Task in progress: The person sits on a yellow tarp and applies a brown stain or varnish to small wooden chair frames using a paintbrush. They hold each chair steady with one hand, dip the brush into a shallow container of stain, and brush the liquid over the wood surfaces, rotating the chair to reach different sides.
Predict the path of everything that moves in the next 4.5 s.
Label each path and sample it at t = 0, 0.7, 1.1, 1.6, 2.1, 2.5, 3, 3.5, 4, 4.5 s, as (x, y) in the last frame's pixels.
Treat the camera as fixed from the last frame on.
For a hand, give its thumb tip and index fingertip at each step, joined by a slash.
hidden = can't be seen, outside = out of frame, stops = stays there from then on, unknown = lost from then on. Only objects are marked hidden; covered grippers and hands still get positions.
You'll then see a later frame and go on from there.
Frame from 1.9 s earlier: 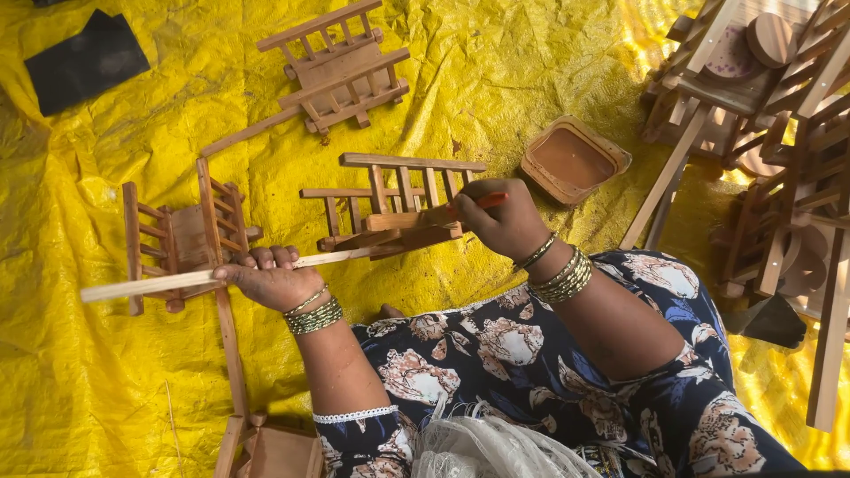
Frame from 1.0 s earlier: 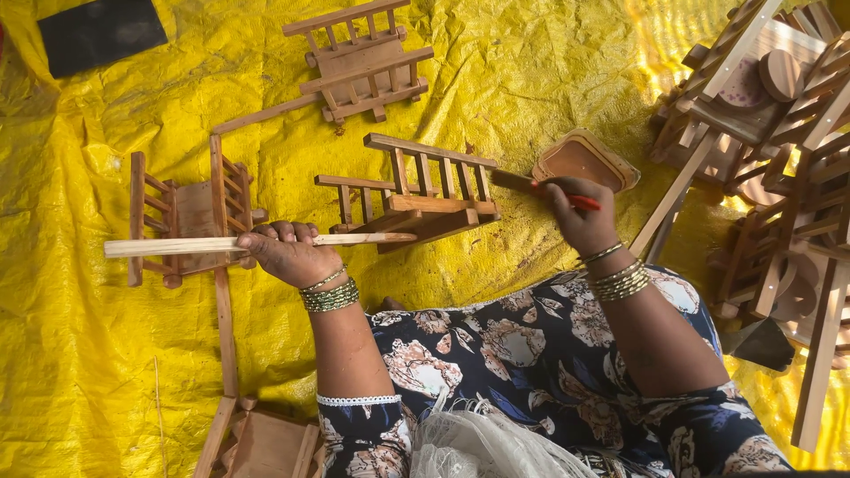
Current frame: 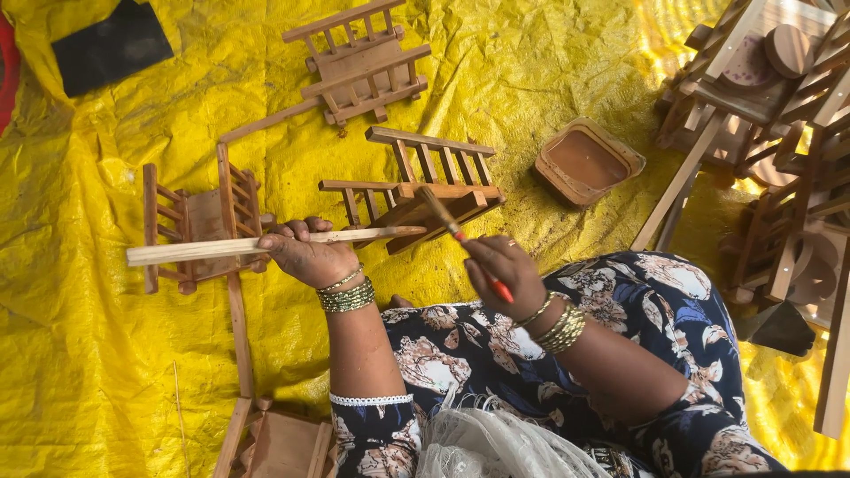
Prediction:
wooden toy cart with long pale pole: (422, 197) (419, 197) (447, 184) (452, 184) (452, 193) (460, 201) (461, 203) (461, 204) (448, 197) (430, 198)
paintbrush with orange-red handle: (466, 244) (559, 213) (533, 222) (585, 187) (565, 208) (568, 213) (563, 233) (592, 216) (508, 247) (467, 277)
left hand: (257, 245)/(287, 232) (244, 254)/(282, 240) (259, 248)/(295, 233) (265, 251)/(304, 237) (268, 260)/(305, 247) (284, 268)/(320, 253) (288, 271)/(324, 258) (287, 270)/(322, 255) (279, 261)/(310, 246) (259, 258)/(294, 242)
right hand: (463, 259)/(461, 242) (579, 197)/(559, 203) (549, 226)/(535, 229) (608, 178)/(586, 185) (588, 197)/(570, 202) (593, 202)/(574, 209) (570, 234)/(563, 229) (596, 215)/(589, 209) (497, 266)/(505, 255) (472, 293)/(463, 283)

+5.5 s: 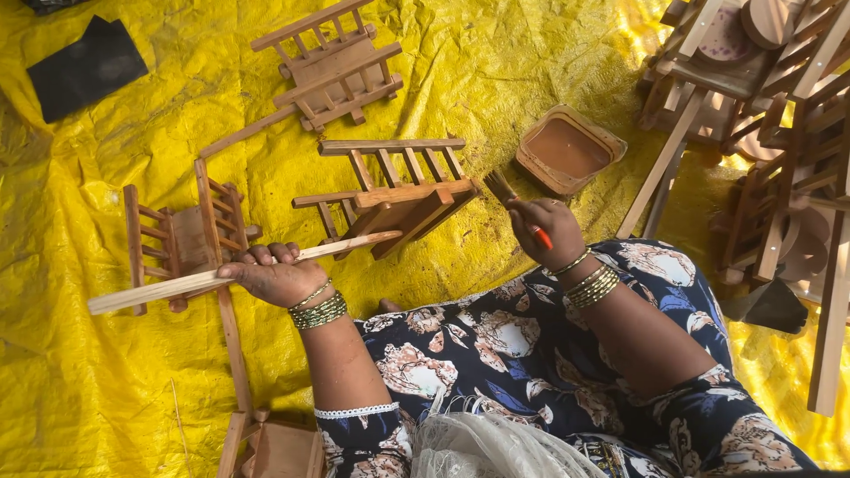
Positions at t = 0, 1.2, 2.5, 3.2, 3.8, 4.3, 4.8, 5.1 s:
wooden toy cart with long pale pole: (396, 198) (382, 196) (410, 182) (403, 200) stops
paintbrush with orange-red handle: (518, 210) (524, 215) (539, 174) (517, 178) (526, 168) (532, 175) (600, 151) (627, 141)
left hand: (215, 279)/(252, 258) (247, 255)/(291, 252) (295, 207)/(319, 204) (283, 214)/(308, 215) (285, 219)/(308, 218) stops
right hand: (511, 215)/(508, 205) (524, 212)/(515, 209) (547, 177)/(530, 175) (516, 186)/(507, 178) (526, 173)/(518, 167) (532, 176)/(527, 168) (595, 145)/(601, 150) (625, 131)/(626, 138)

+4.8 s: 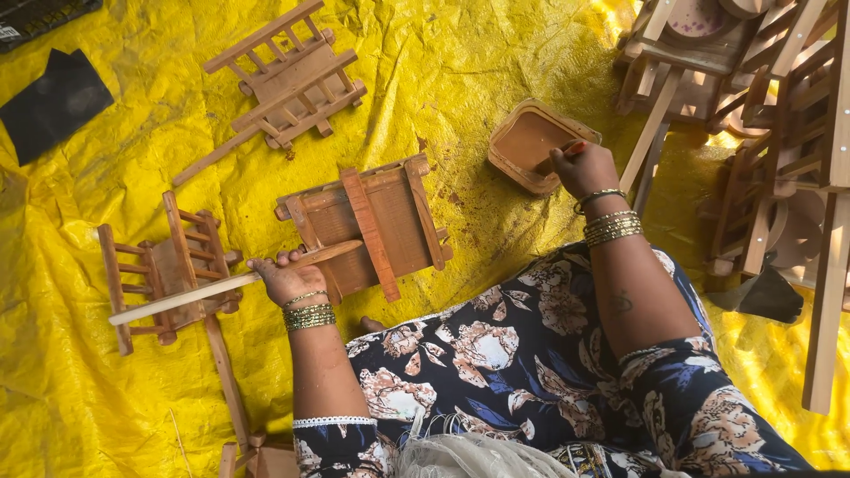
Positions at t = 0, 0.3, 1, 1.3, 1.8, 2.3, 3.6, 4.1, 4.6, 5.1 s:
paintbrush with orange-red handle: (562, 155) (586, 145) (565, 153) (594, 158) (535, 155) (478, 177) (468, 200) (481, 181) (484, 175) (470, 190)
right hand: (556, 149)/(563, 153) (581, 136)/(586, 141) (564, 136)/(559, 146) (592, 144)/(587, 164) (536, 151)/(528, 151) (481, 177)/(473, 176) (463, 202)/(462, 194) (478, 181)/(477, 173) (488, 174)/(480, 172) (468, 192)/(464, 188)

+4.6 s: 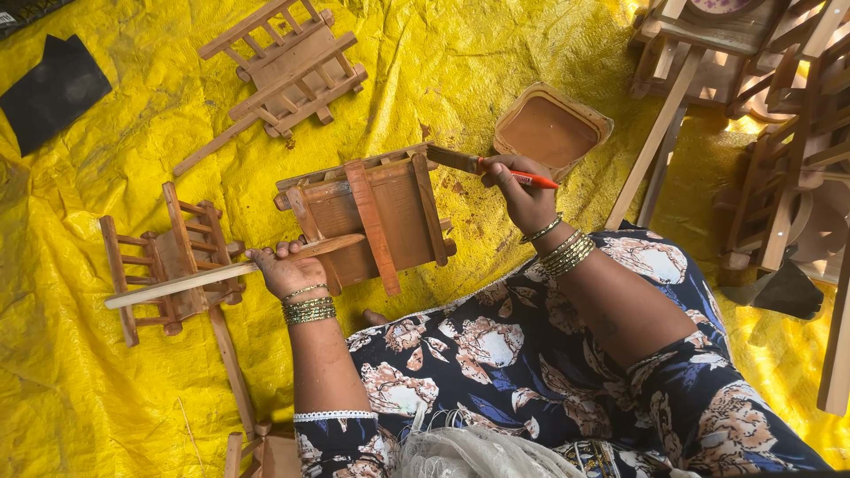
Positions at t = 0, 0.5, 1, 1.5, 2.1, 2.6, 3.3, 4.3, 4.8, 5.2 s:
wooden toy cart with long pale pole: (365, 220) (368, 220) (373, 217) (388, 212) (370, 210) (369, 222) (373, 252) (387, 241) stops
paintbrush with orange-red handle: (490, 169) (476, 184) (468, 195) (470, 191) (451, 264) (415, 280) (447, 273) (424, 265) (446, 237) (435, 280)
left hand: (243, 256)/(267, 253) (244, 254)/(267, 249) (252, 250)/(269, 245) (294, 240)/(291, 237) (279, 234)/(273, 237) (288, 241)/(277, 242) (298, 268)/(309, 251) (324, 263)/(331, 247) (329, 265)/(334, 248) (310, 262)/(323, 247)
right hand: (495, 167)/(487, 165) (474, 187)/(470, 182) (466, 201)/(463, 191) (461, 196)/(461, 187) (445, 278)/(447, 271) (416, 294)/(406, 268) (445, 276)/(439, 261) (419, 265)/(412, 246) (443, 246)/(438, 224) (430, 286)/(423, 271)

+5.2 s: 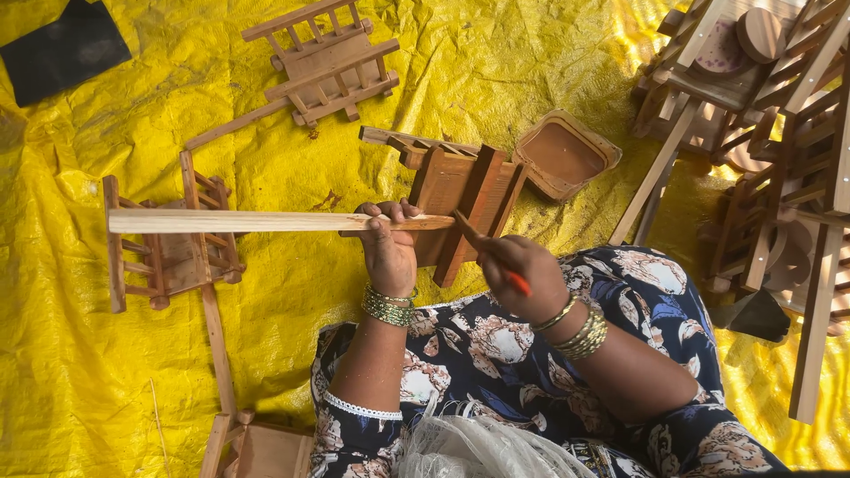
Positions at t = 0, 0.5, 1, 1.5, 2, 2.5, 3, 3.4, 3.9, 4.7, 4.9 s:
wooden toy cart with long pale pole: (452, 208) (457, 212) (443, 210) (409, 206) (417, 210) (411, 200) (427, 202) (438, 208) (471, 213) (489, 212) (480, 210)
paintbrush with orange-red handle: (490, 252) (507, 232) (472, 275) (479, 264) (498, 278) (487, 300) (492, 309) (511, 312) (558, 321) (558, 322) (594, 296)
left hand: (373, 223)/(383, 213) (383, 224)/(390, 216) (347, 218)/(356, 216) (316, 222)/(330, 220) (307, 228)/(326, 222) (330, 218)/(333, 214) (385, 216)/(366, 202) (408, 211)/(396, 203) (448, 210)/(440, 201) (472, 201)/(464, 191) (454, 200)/(445, 190)
right hand: (485, 258)/(478, 244) (494, 235)/(494, 231) (465, 281)/(463, 273) (478, 267)/(474, 264) (492, 283)/(488, 277) (482, 309)/(476, 298) (489, 319)/(484, 303) (508, 328)/(504, 308) (549, 330)/(546, 316) (562, 331)/(555, 319) (581, 307)/(575, 296)

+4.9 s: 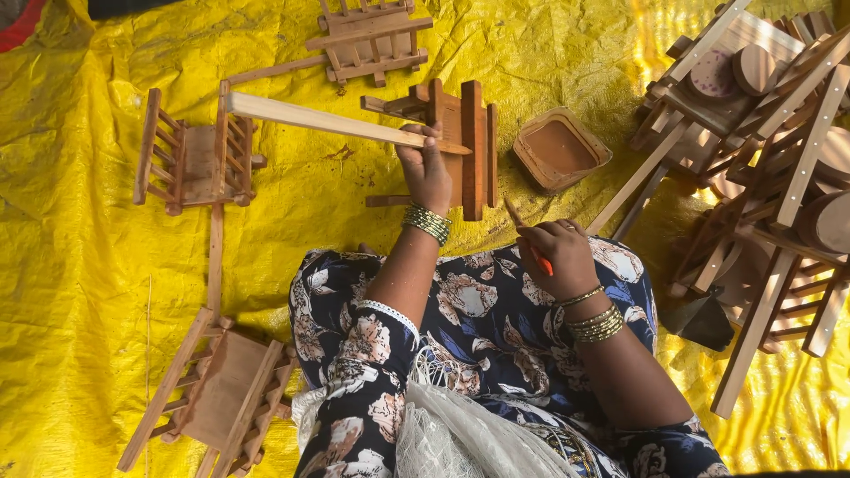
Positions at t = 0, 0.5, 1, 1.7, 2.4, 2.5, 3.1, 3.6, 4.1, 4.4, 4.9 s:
wooden toy cart with long pale pole: (450, 150) (443, 144) (446, 142) (441, 146) (460, 149) (466, 150) (446, 127) (421, 131) (401, 169) (394, 174) (391, 165)
paintbrush with orange-red handle: (529, 236) (504, 260) (514, 223) (515, 214) (559, 138) (567, 138) (580, 138) (531, 139) (531, 156) (578, 144) (574, 146)
left hand: (430, 136)/(423, 126) (403, 122)/(391, 109) (405, 117)/(392, 104) (392, 123)/(378, 110) (404, 129)/(394, 123) (408, 131)/(398, 124) (301, 112)/(342, 129) (313, 133)/(325, 147) (311, 146)/(314, 145) (330, 147)/(334, 150) (302, 146)/(331, 147)
right hand: (517, 244)/(513, 234) (501, 263)/(496, 255) (504, 223)/(504, 220) (512, 212)/(509, 210) (565, 116)/(551, 119) (573, 116)/(558, 119) (587, 119)/(574, 121) (531, 128)/(527, 133) (526, 151)/(525, 152) (578, 133)/(579, 137) (574, 139)/(581, 141)

